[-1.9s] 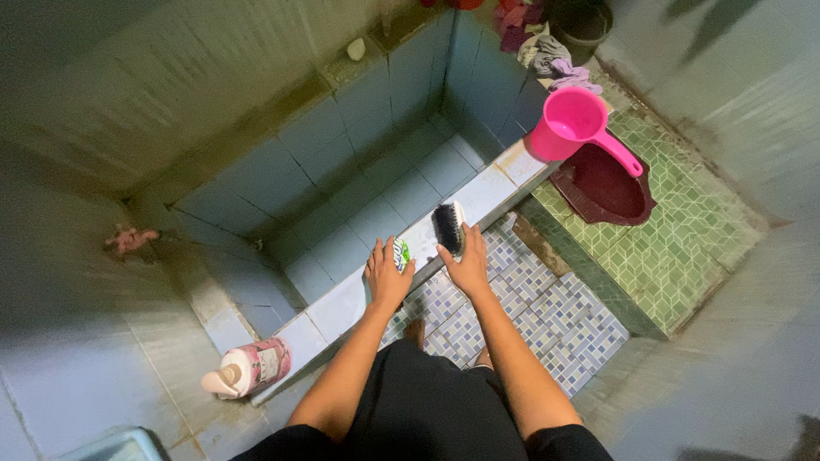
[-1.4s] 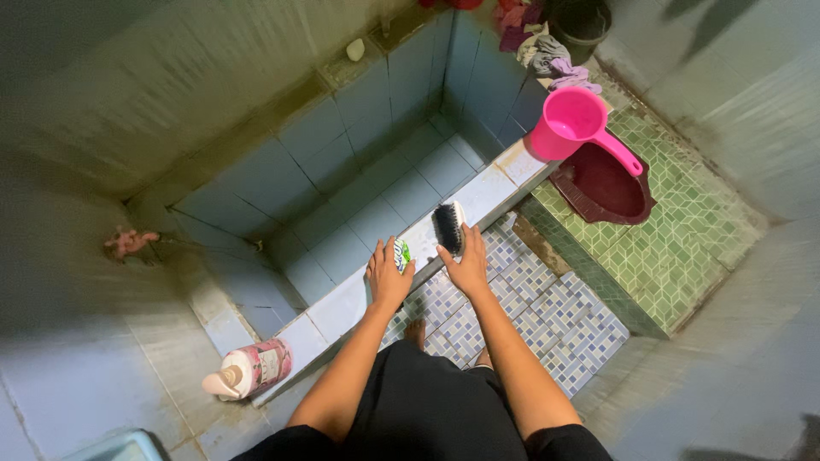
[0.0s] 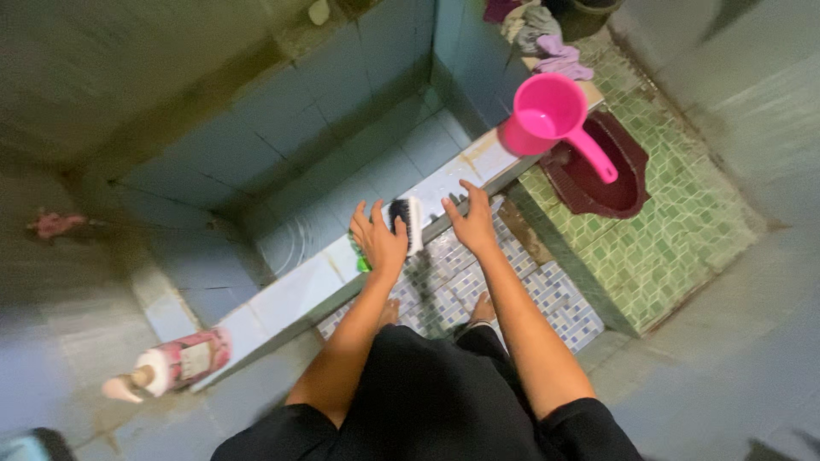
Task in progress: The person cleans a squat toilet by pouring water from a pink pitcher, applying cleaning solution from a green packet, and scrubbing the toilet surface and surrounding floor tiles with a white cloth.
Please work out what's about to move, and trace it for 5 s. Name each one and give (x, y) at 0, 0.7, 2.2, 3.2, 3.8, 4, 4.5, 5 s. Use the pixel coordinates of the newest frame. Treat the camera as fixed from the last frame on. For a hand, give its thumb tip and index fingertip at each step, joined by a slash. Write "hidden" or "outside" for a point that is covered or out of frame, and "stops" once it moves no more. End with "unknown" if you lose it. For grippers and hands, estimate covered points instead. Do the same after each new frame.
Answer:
pink plastic water dipper: (547, 115) (538, 100) (425, 114) (460, 49) outside (765, 19) outside outside
small shiny metal piece: (433, 218) (477, 174) hidden hidden (603, 32) (637, 34) outside outside
left hand: (399, 219)/(380, 201) (490, 172)/(481, 162) (420, 155)/(400, 158) (419, 97)/(416, 103) (623, 22)/(613, 13) (656, 25)/(646, 14) outside outside
right hand: (446, 201)/(462, 180) (546, 140)/(556, 137) (442, 137)/(442, 132) (495, 97)/(498, 94) (726, 43)/(733, 52) (753, 56)/(759, 66) outside outside

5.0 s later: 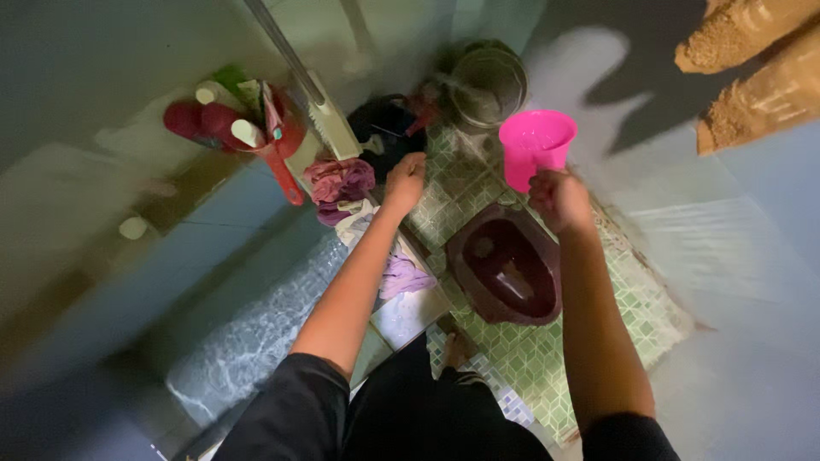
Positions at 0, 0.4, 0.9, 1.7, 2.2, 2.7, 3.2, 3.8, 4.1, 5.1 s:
pink plastic water dipper: (536, 147) (538, 144) (502, 251) (536, 283) (568, 261) (432, 236) (252, 265) (298, 283) (340, 286) (305, 291)
small shiny metal piece: (450, 207) (458, 201) (468, 194) (511, 251) hidden hidden hidden hidden hidden hidden
left hand: (422, 161)/(421, 152) (438, 164)/(438, 158) (474, 192)/(476, 185) (516, 250)/(515, 244) (546, 285)/(530, 297) (443, 272)/(450, 269) (281, 286)/(278, 284) (332, 298)/(325, 296) (351, 297)/(349, 298) (314, 320)/(326, 328)
right hand: (542, 176)/(544, 175) (514, 164)/(518, 170) (525, 238)/(521, 242) (557, 276)/(560, 281) (600, 293)/(578, 294) (481, 311)/(460, 319) (346, 281)/(340, 273) (327, 258)/(325, 255) (334, 265)/(325, 266) (489, 301)/(445, 290)

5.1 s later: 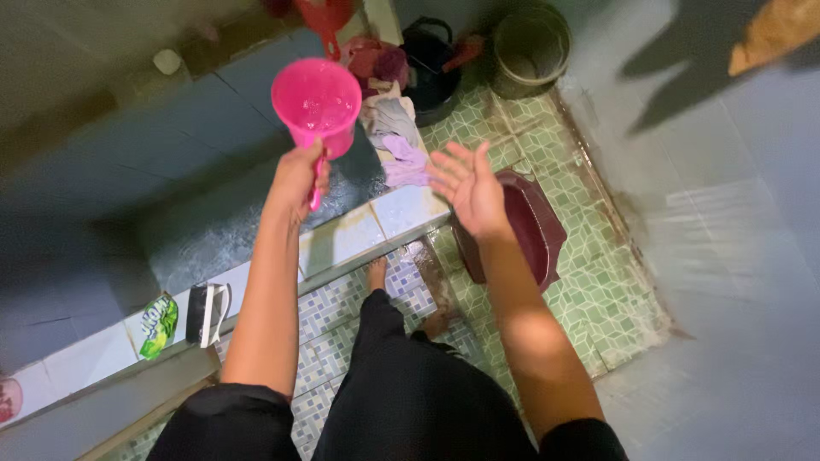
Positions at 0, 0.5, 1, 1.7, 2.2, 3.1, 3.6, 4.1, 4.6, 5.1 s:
pink plastic water dipper: (316, 106) (513, 119) (541, 156) (569, 183) (659, 247) (703, 353) (619, 356) (547, 330) (572, 368) outside
small shiny metal piece: hidden hidden hidden (501, 159) (577, 211) (588, 299) (547, 306) (503, 315) (477, 335) (451, 356)
left hand: (318, 140)/(326, 155) (498, 166)/(503, 173) (487, 187)/(479, 194) (509, 161)/(500, 162) (587, 216)/(575, 213) (599, 307)/(588, 302) (555, 316)/(545, 310) (510, 325)/(503, 317) (480, 343)/(476, 336) (457, 368)/(455, 350)
right hand: (489, 147)/(448, 147) (531, 148)/(501, 164) (531, 171)/(521, 174) (569, 183)/(567, 180) (665, 248)/(666, 244) (716, 379)/(713, 372) (628, 383)/(623, 375) (552, 382)/(540, 369) (577, 427)/(557, 407) (563, 460)/(587, 460)

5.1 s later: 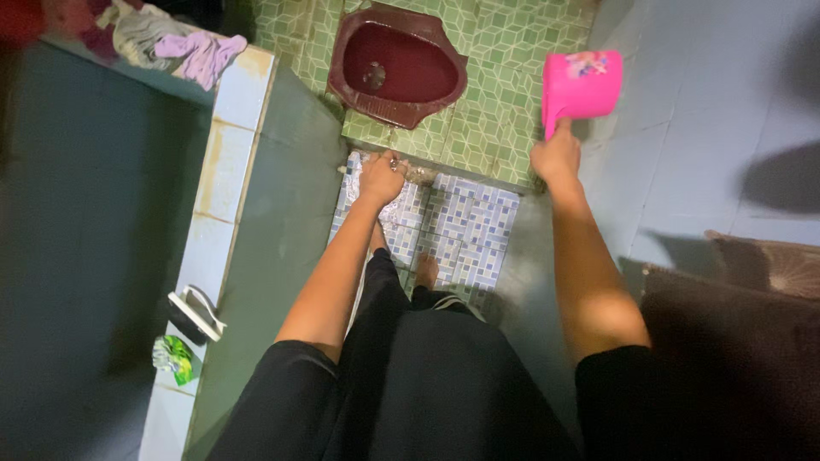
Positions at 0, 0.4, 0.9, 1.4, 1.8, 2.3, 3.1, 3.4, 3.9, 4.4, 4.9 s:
pink plastic water dipper: (582, 86) (541, 57) (413, 52) (142, 26) (112, 129) (165, 141) (185, 189) (134, 183) (83, 158) (156, 87) (406, 70)
small shiny metal piece: (395, 164) (343, 170) (277, 178) (208, 186) (167, 208) (182, 234) hidden hidden hidden hidden hidden
left hand: (405, 165)/(396, 159) (372, 184)/(355, 174) (305, 193)/(291, 185) (213, 184)/(204, 180) (167, 204)/(160, 207) (180, 197)/(178, 207) (209, 219)/(209, 224) (155, 204)/(160, 224) (112, 188)/(112, 181) (148, 108)/(139, 80) (288, 106)/(289, 108)
right hand: (543, 142)/(559, 121) (514, 148)/(524, 120) (409, 119)/(418, 108) (206, 111)/(207, 97) (155, 150)/(156, 137) (187, 149)/(187, 142) (201, 171)/(206, 165) (167, 155)/(166, 146) (128, 149)/(133, 141) (187, 135)/(188, 130) (405, 112)/(405, 112)

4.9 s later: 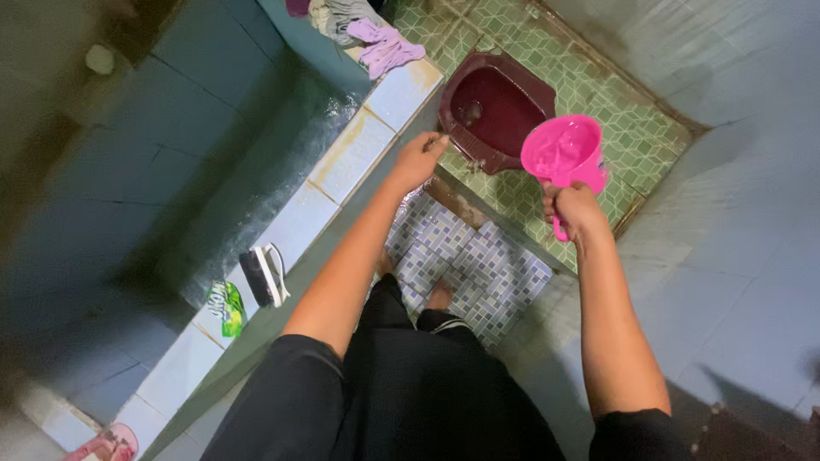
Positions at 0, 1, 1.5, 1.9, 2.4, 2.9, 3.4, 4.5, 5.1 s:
pink plastic water dipper: (565, 155) (495, 246) (467, 294) (493, 325) (481, 331) (525, 336) (547, 372) (413, 91) (265, 125)
small shiny metal piece: hidden (417, 189) (437, 225) (455, 253) (471, 278) (474, 294) (475, 303) hidden hidden
left hand: (446, 139)/(436, 135) (430, 195)/(424, 189) (446, 234)/(441, 229) (466, 261)/(460, 253) (480, 288)/(474, 278) (484, 304)/(475, 294) (485, 315)/(478, 302) (429, 155)/(433, 154) (285, 133)/(286, 147)
right hand: (545, 187)/(545, 188) (470, 252)/(466, 253) (459, 301)/(459, 307) (503, 328)/(501, 327) (481, 338)/(480, 338) (535, 366)/(521, 363) (532, 395)/(519, 388) (421, 197)/(430, 176) (318, 99)/(318, 104)

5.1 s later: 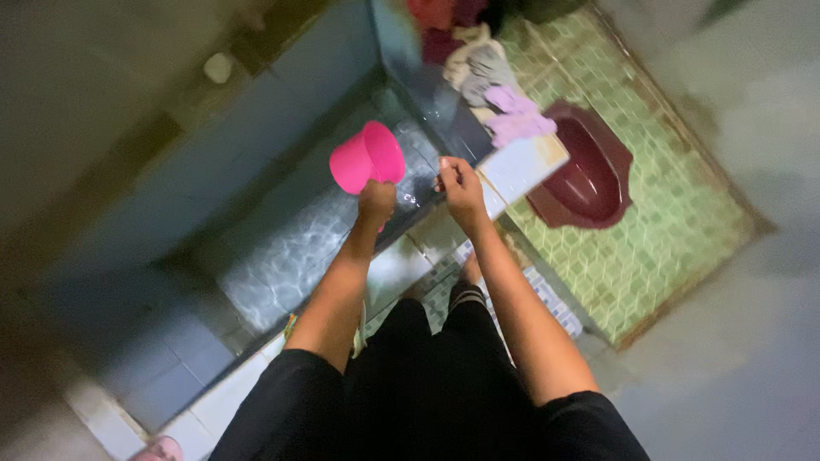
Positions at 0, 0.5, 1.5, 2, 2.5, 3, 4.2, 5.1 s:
pink plastic water dipper: (366, 160) (358, 184) (335, 140) (296, 206) (375, 411) (450, 387) (501, 446) (509, 412)
left hand: (386, 174)/(380, 184) (385, 191)/(383, 202) (361, 171)/(364, 166) (366, 240)/(357, 227) (441, 415)/(437, 406) outside/(486, 450) outside outside
right hand: (443, 160)/(438, 161) (392, 132)/(402, 146) (377, 147)/(386, 169) (322, 222)/(333, 241) (408, 395)/(426, 401) (475, 385)/(471, 374) (519, 425)/(522, 421) (524, 410)/(526, 412)

